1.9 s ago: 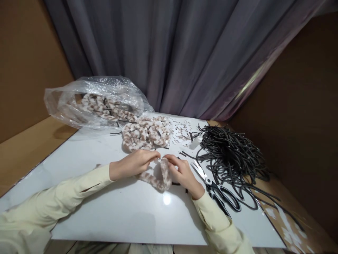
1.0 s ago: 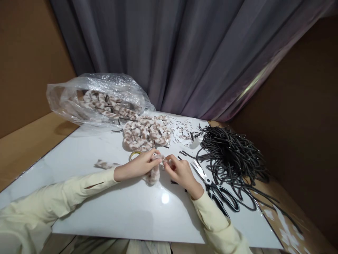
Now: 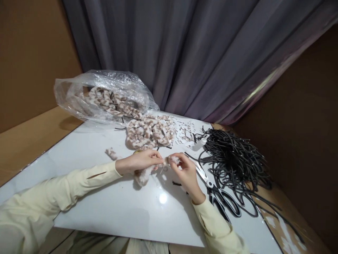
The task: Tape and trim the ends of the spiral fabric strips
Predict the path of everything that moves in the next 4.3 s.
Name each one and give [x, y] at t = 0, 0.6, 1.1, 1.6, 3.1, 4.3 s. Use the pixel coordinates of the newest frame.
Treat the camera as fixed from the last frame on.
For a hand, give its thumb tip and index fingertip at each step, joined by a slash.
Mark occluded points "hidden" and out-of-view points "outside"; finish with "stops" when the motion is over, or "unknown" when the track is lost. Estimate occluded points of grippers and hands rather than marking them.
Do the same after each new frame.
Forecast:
fuzzy white and brown spiral fabric strip: [144, 177] [146, 182] [141, 179] [132, 187] [128, 183] [105, 193]
left hand: [166, 161]/[162, 166] [163, 166]/[161, 175] [165, 166]/[163, 177] [155, 175]/[147, 180] [160, 178]/[151, 185] [137, 188]/[129, 197]
right hand: [171, 161]/[170, 159] [169, 166]/[160, 156] [166, 167]/[157, 156] [158, 175]/[154, 158] [158, 175]/[163, 172] [142, 161]/[142, 161]

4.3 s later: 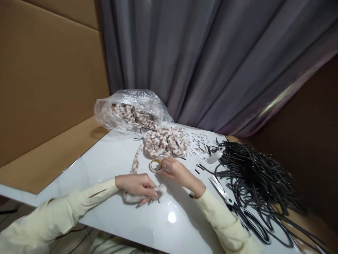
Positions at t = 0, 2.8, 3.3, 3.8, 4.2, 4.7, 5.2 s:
fuzzy white and brown spiral fabric strip: [131, 198] [140, 144] [159, 152] [163, 152] [181, 125] [180, 121] [177, 119]
white tape roll with yellow core: [156, 165] [151, 136] [175, 148] [187, 157] [183, 147] [179, 146] [177, 145]
left hand: [159, 196]/[150, 204] [163, 107]/[162, 116] [185, 122]/[177, 132] [185, 126]/[182, 134] [184, 131]/[178, 140] [183, 127]/[183, 132] [181, 124]/[183, 129]

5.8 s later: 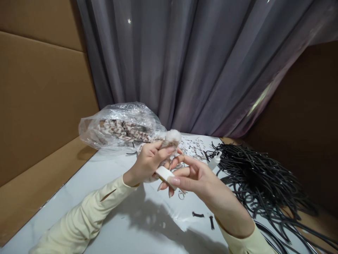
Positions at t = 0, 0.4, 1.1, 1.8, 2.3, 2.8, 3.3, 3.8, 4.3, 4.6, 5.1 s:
fuzzy white and brown spiral fabric strip: [172, 139] [172, 138] [171, 138] [169, 136] [165, 136] [165, 137] [167, 137] [166, 138] [157, 173] [159, 172] [147, 180]
white tape roll with yellow core: [166, 177] [167, 176] [168, 173] [167, 169] [166, 161] [166, 159] [166, 159] [165, 160] [167, 163] [164, 167] [181, 182]
left hand: [174, 146]/[179, 152] [174, 144]/[178, 151] [173, 143]/[176, 149] [172, 142]/[173, 148] [168, 140]/[163, 150] [168, 143]/[161, 153] [168, 145]/[163, 153] [167, 144]/[164, 152] [168, 145]/[163, 153] [167, 151]/[165, 158] [173, 160]/[166, 174]
right hand: [169, 177]/[171, 169] [174, 174]/[171, 168] [170, 169]/[178, 171] [172, 165]/[175, 169] [171, 152]/[175, 154] [169, 153]/[173, 156] [170, 151]/[174, 159] [169, 157]/[175, 148] [183, 156]/[185, 147] [187, 160]/[183, 163] [191, 168]/[185, 173]

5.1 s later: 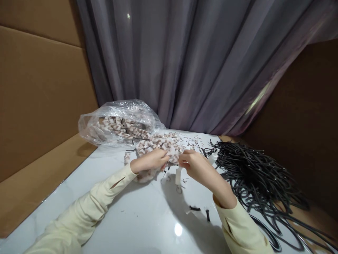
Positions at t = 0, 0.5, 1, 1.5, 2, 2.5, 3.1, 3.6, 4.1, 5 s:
white tape roll with yellow core: [178, 177] [170, 185] [164, 192] [170, 186] [173, 183] [176, 183] [175, 181] [172, 180] [171, 183] [176, 186]
left hand: [172, 157]/[165, 170] [169, 161]/[168, 164] [167, 163]/[171, 162] [170, 168]/[163, 172] [173, 162]/[165, 169] [176, 165]/[165, 175] [175, 160]/[166, 167] [177, 168]/[170, 176] [176, 171]/[166, 177] [178, 169]/[166, 176]
right hand: [189, 164]/[183, 168] [178, 166]/[176, 173] [173, 170]/[173, 176] [177, 171]/[174, 179] [181, 169]/[177, 176] [186, 170]/[179, 179] [185, 166]/[181, 174] [186, 166]/[180, 169] [186, 167]/[178, 170] [177, 163]/[177, 162]

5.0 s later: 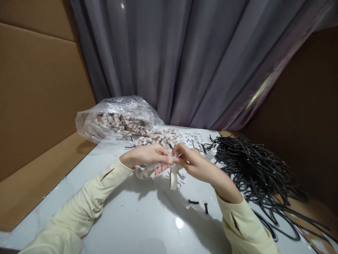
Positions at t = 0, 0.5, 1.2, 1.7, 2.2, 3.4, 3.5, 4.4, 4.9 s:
fuzzy white and brown spiral fabric strip: [146, 171] [146, 170] [144, 172] [145, 173] [145, 173] [148, 174] [148, 174] [146, 178] [136, 173]
white tape roll with yellow core: [174, 180] [174, 170] [172, 168] [170, 169] [172, 173] [179, 178] [180, 177] [179, 152] [174, 157]
left hand: [176, 164]/[164, 170] [174, 156]/[164, 166] [174, 156]/[166, 165] [174, 158]/[167, 168] [175, 159]/[172, 162] [182, 155]/[175, 161] [183, 155]/[175, 161] [184, 161]/[180, 166] [169, 171]/[174, 172]
right hand: [176, 158]/[175, 157] [173, 149]/[176, 151] [180, 157]/[164, 153] [181, 160]/[169, 163] [181, 164]/[171, 136] [181, 173]/[180, 174] [179, 170]/[179, 174] [181, 147]/[175, 147] [174, 151]/[169, 149]

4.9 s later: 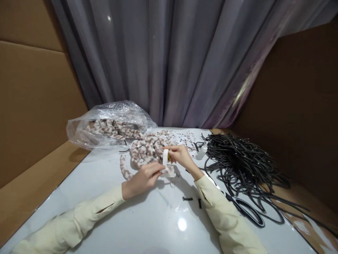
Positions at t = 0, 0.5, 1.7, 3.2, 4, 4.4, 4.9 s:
fuzzy white and brown spiral fabric strip: [130, 176] [128, 176] [126, 174] [125, 170] [147, 164] [146, 162] [147, 160]
white tape roll with yellow core: [166, 157] [164, 153] [163, 152] [157, 153] [162, 149] [158, 157] [152, 171]
left hand: [162, 171]/[167, 172] [159, 171]/[165, 172] [160, 169]/[163, 168] [159, 163]/[152, 167] [152, 153]/[148, 156] [151, 152]/[149, 155] [153, 158]/[154, 156]
right hand: [166, 152]/[162, 150] [162, 148]/[160, 148] [164, 158]/[163, 144] [160, 158]/[156, 149] [168, 161]/[164, 164] unknown

